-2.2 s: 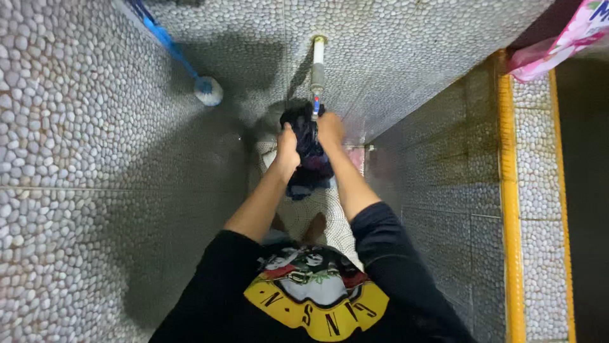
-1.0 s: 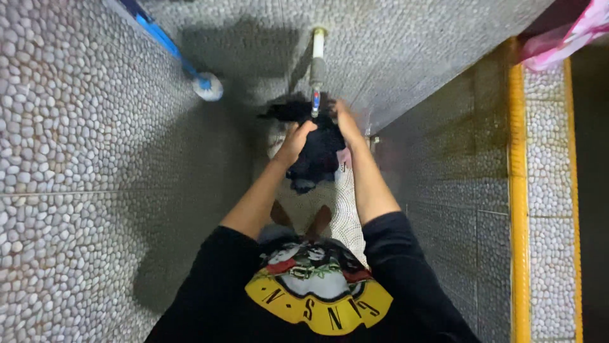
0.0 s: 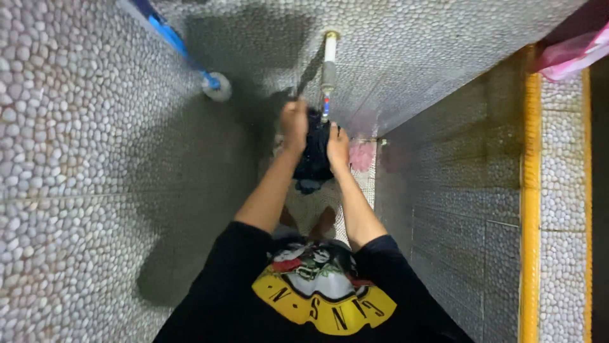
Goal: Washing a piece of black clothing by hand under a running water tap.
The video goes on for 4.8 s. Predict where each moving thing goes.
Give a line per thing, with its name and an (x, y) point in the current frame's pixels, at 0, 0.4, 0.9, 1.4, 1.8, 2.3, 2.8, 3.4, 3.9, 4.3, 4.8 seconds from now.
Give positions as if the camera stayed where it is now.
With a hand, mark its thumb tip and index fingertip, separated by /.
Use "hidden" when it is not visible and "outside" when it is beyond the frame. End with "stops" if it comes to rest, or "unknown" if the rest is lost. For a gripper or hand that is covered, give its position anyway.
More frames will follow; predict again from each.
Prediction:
black garment: (316, 138) (309, 146) (317, 143) (326, 159) (331, 162) (337, 161) (329, 153) (326, 157) (324, 151) (319, 146) (311, 147)
left hand: (302, 99)/(304, 109) (296, 128)/(298, 128) (270, 126)/(265, 123) (321, 148)/(323, 145) (330, 155)/(337, 146) (333, 158)/(333, 155) (320, 123)/(320, 118) (327, 137)/(325, 123) (318, 124)/(325, 129) (309, 118)/(321, 121) (299, 126)/(309, 128)
right hand: (334, 123)/(329, 132) (316, 122)/(319, 126) (367, 113)/(362, 130) (337, 117)/(330, 129) (340, 121)/(335, 137) (344, 120)/(341, 135) (347, 142)/(351, 136) (333, 124)/(330, 118) (328, 125)/(329, 136) (326, 118)/(334, 118) (316, 128)/(323, 135)

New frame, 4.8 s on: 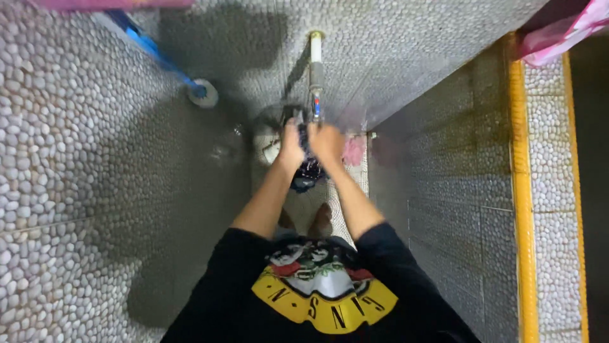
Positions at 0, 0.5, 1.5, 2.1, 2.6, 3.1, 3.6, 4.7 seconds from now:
black garment: (304, 143) (312, 133) (305, 134) (295, 137) (313, 140) (301, 140) (310, 149) (319, 144)
left hand: (292, 124)/(302, 124) (303, 120)/(307, 123) (298, 122)/(309, 123) (289, 127)/(299, 122) (298, 135)/(302, 127) (293, 109)/(300, 114) (304, 117)/(308, 122) (301, 119)/(308, 126)
right hand: (308, 123)/(316, 131) (310, 127)/(320, 117) (313, 124)/(315, 120) (311, 122)/(316, 123) (322, 116)/(321, 118) (310, 130)/(310, 124) (317, 114)/(312, 119) (328, 112)/(319, 122)

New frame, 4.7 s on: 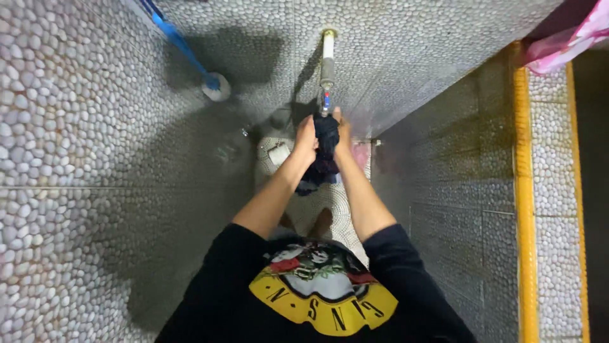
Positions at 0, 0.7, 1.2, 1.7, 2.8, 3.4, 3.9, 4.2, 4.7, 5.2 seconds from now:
black garment: (325, 138) (318, 132) (317, 112) (315, 121) (311, 132) (320, 142) (308, 133) (316, 133) (302, 135) (322, 134)
left hand: (309, 113)/(315, 121) (307, 100)/(314, 107) (305, 103)/(307, 112) (306, 97)/(317, 105) (300, 105)/(310, 112) (318, 114)/(318, 117) (304, 109)/(308, 112) (306, 103)/(316, 108) (307, 121)/(317, 125) (305, 115)/(313, 119)
right hand: (336, 106)/(326, 117) (326, 103)/(327, 113) (324, 102)/(335, 97) (330, 106)/(328, 116) (326, 110)/(328, 119) (329, 103)/(325, 109) (320, 119)/(321, 128) (331, 110)/(336, 100) (315, 120)/(310, 129) (326, 115)/(328, 115)

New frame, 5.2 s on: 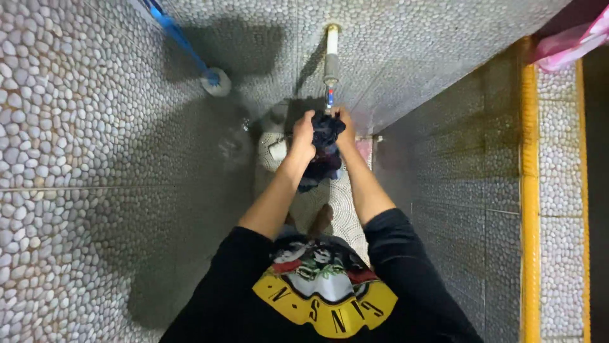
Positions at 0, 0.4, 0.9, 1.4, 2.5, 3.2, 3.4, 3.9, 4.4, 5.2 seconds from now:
black garment: (325, 131) (320, 123) (313, 130) (309, 130) (307, 137) (315, 141) (323, 136) (317, 135) (328, 141) (318, 146)
left hand: (309, 112)/(317, 116) (317, 120)/(318, 111) (278, 100)/(284, 99) (265, 105)/(260, 98) (293, 106)/(294, 106) (312, 113)/(311, 109) (319, 111)/(320, 112) (319, 103)/(320, 100) (325, 109)/(328, 110) (323, 99)/(325, 108)
right hand: (330, 112)/(332, 112) (335, 104)/(328, 108) (346, 122)/(349, 114) (359, 127)/(357, 108) (329, 120)/(330, 114) (337, 115)/(334, 117) (352, 107)/(345, 114) (335, 107)/(333, 112) (349, 100)/(338, 112) (335, 109)/(327, 113)

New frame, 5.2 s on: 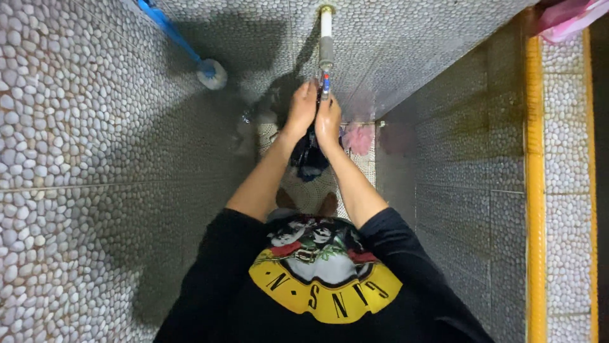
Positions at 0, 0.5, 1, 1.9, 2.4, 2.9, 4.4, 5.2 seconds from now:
left hand: (315, 85)/(318, 95) (314, 101)/(316, 113) (318, 102)/(325, 104) (317, 98)/(324, 101) (313, 106)/(319, 107) (305, 111)/(311, 112) (303, 112)/(315, 102) (317, 102)/(319, 112)
right hand: (327, 94)/(320, 99) (345, 84)/(338, 104) (343, 91)/(339, 97) (317, 96)/(323, 96) (332, 91)/(325, 105) (330, 100)/(325, 109) (333, 103)/(329, 109) (323, 101)/(324, 108)

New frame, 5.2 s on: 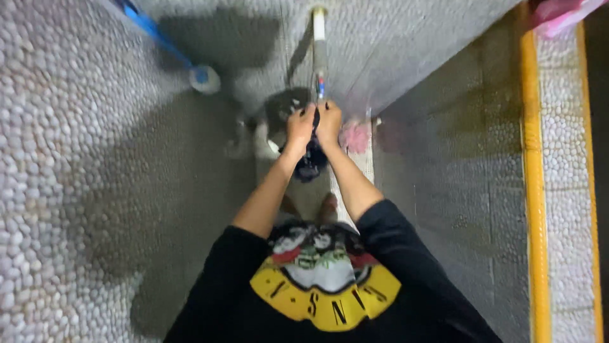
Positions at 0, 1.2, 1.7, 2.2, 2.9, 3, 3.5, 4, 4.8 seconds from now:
black garment: (314, 131) (309, 131) (299, 134) (310, 126) (314, 132) (316, 132) (306, 130) (311, 131) (300, 131)
left hand: (311, 102)/(313, 112) (297, 111)/(300, 109) (313, 131)/(310, 112) (300, 108)/(310, 107) (300, 105)/(304, 120) (304, 106)/(306, 120) (293, 103)/(305, 116) (298, 97)/(307, 98) (287, 100)/(292, 110)
right hand: (317, 101)/(318, 108) (330, 94)/(325, 97) (313, 108)/(311, 113) (320, 101)/(318, 100) (327, 96)/(329, 100) (327, 98)/(326, 101) (317, 98)/(314, 110) (327, 101)/(321, 108) (308, 105)/(315, 114)

